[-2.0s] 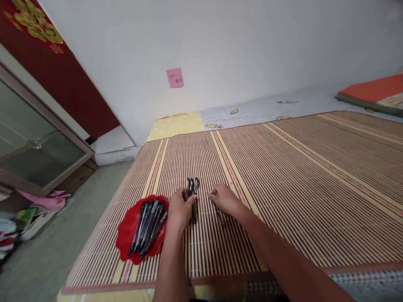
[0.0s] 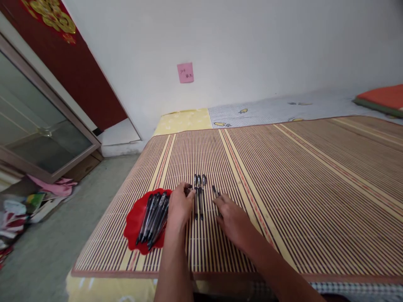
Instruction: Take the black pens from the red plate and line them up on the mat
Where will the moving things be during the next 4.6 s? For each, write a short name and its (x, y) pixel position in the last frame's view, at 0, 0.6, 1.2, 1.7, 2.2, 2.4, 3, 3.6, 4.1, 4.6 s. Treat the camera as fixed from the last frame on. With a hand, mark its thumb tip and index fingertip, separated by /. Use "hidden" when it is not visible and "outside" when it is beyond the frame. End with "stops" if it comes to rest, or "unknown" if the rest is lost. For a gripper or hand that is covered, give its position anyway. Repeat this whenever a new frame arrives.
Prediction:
black pen barrel: (217, 201) (214, 203) (209, 208) (208, 205) stops
thin black pen refill: (219, 196) (220, 196) (221, 199) (222, 198) (222, 201) (220, 201) (216, 207) (211, 209) (210, 208) (209, 206)
left hand: (193, 190)/(192, 188) (194, 191)/(190, 185) (202, 196)/(194, 181) stops
right hand: (225, 215)/(213, 208) (219, 214)/(211, 208) (209, 219)/(205, 208) (208, 219)/(202, 208) (226, 210)/(228, 210) (223, 210)/(224, 212) (215, 212)/(214, 209) (214, 221)/(212, 211) stops

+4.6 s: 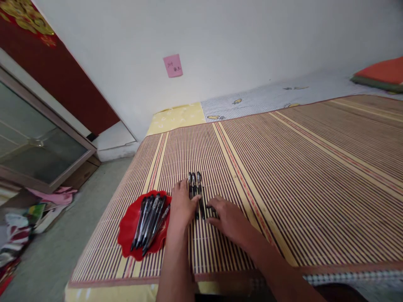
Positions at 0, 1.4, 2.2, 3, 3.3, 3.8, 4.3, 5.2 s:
black gel pen: hidden hidden (156, 213) (176, 204) (231, 185) (245, 183) (241, 188) (226, 193)
clear and black pen cap: hidden hidden (158, 201) (181, 190) (245, 168) (258, 166) (253, 172) (249, 172)
left hand: (197, 195)/(188, 179) (191, 184)/(191, 184) (152, 197)/(153, 198) (179, 210)/(173, 214) (235, 189)/(226, 192) (250, 184)/(242, 186) (246, 188)/(237, 197) (240, 186)/(232, 185)
right hand: (209, 220)/(207, 208) (211, 199)/(208, 196) (244, 185)/(237, 182) (255, 174)/(245, 176) (248, 172)/(236, 171) (252, 168)/(240, 160) (244, 172)/(235, 167) (246, 171)/(237, 163)

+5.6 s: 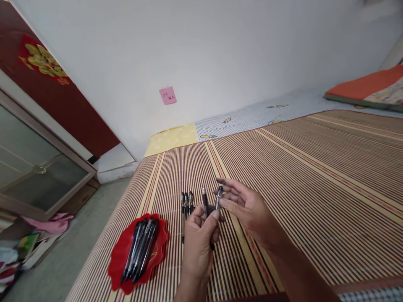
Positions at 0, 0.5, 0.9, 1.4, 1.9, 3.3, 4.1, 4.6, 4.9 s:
black gel pen: (208, 216) (172, 211) (155, 216) (150, 217) (151, 217) (199, 210) (222, 217) (225, 224) (228, 229)
clear and black pen cap: (219, 195) (219, 193) (204, 194) (202, 197) (200, 199) (196, 197) stops
left hand: (220, 209)/(215, 211) (175, 200)/(179, 202) (157, 202)/(160, 204) (152, 204)/(157, 204) (151, 204)/(157, 204) (203, 205)/(204, 207) (229, 211)/(224, 215) (227, 210)/(227, 220) (231, 213)/(234, 227)
right hand: (219, 199)/(216, 181) (218, 198)/(216, 181) (204, 197)/(200, 186) (202, 195)/(198, 189) (200, 204)/(196, 194) (213, 198)/(209, 198) (224, 196)/(224, 198) (227, 194)/(226, 197) (237, 186)/(236, 186)

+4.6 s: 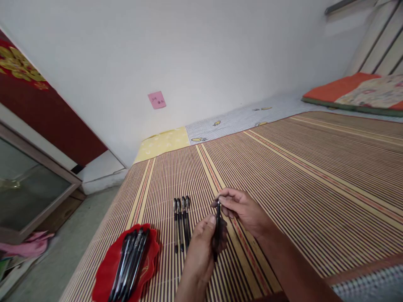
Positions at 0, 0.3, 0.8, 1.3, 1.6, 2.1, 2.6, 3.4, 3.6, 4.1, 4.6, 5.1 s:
black gel pen: (217, 229) (221, 234) (212, 225) (217, 228) (219, 227) (220, 232) (197, 228) (197, 226) (197, 226) (194, 225) (198, 230) (196, 232)
thin black pen refill: (219, 206) (226, 205) (224, 204) (221, 209) (221, 217) (222, 222) (219, 227) (214, 225) (214, 230) (204, 232) (203, 230) (199, 231)
left hand: (218, 214)/(220, 225) (222, 217)/(226, 231) (221, 217)/(217, 220) (223, 218)/(223, 225) (221, 216)/(226, 222) (220, 217)/(224, 230) (193, 218)/(188, 212) (200, 241)/(205, 230) (200, 242)/(204, 230) (200, 240)/(198, 225) (196, 244)/(199, 225) (196, 252)/(200, 229)
right hand: (217, 198)/(217, 201) (227, 189)/(226, 189) (232, 184)/(231, 184) (218, 191)/(218, 193) (211, 200)/(212, 200) (212, 201)/(212, 200) (209, 212)/(209, 214) (212, 221)/(208, 218) (218, 234)/(212, 229) (210, 231)/(203, 229) (207, 237)/(197, 227) (205, 245)/(193, 228)

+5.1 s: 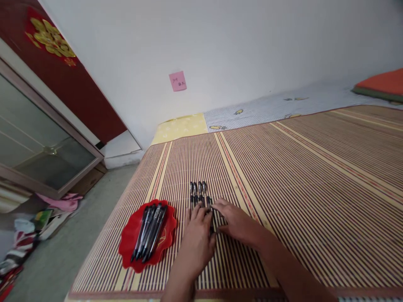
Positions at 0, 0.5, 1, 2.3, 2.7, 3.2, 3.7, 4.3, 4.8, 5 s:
left hand: (210, 232)/(215, 212) (208, 230)/(213, 213) (208, 228)/(212, 212) (194, 219)/(200, 206) (199, 226)/(206, 211) (200, 228)/(206, 211) (205, 225)/(206, 209) (199, 202)/(205, 194) (201, 188)/(203, 180) (202, 190)/(204, 182)
right hand: (219, 228)/(208, 211) (217, 231)/(207, 212) (217, 229)/(208, 209) (221, 214)/(212, 203) (218, 219)/(211, 204) (218, 219)/(210, 206) (217, 219)/(210, 206) (282, 166)/(286, 151) (271, 168)/(269, 160) (273, 168)/(270, 160)

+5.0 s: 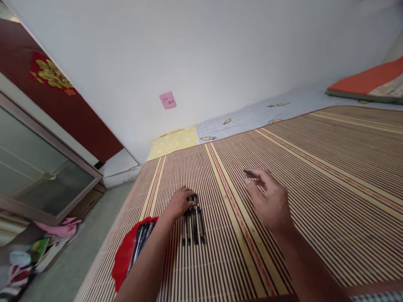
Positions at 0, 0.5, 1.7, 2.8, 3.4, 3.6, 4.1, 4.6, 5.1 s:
left hand: (195, 203)/(197, 194) (195, 203)/(199, 195) (184, 240)/(196, 227) (197, 240)/(200, 228) stops
right hand: (248, 178)/(246, 171) (249, 178)/(246, 171) (206, 246)/(201, 224) (202, 243)/(198, 222) (206, 245)/(199, 222) stops

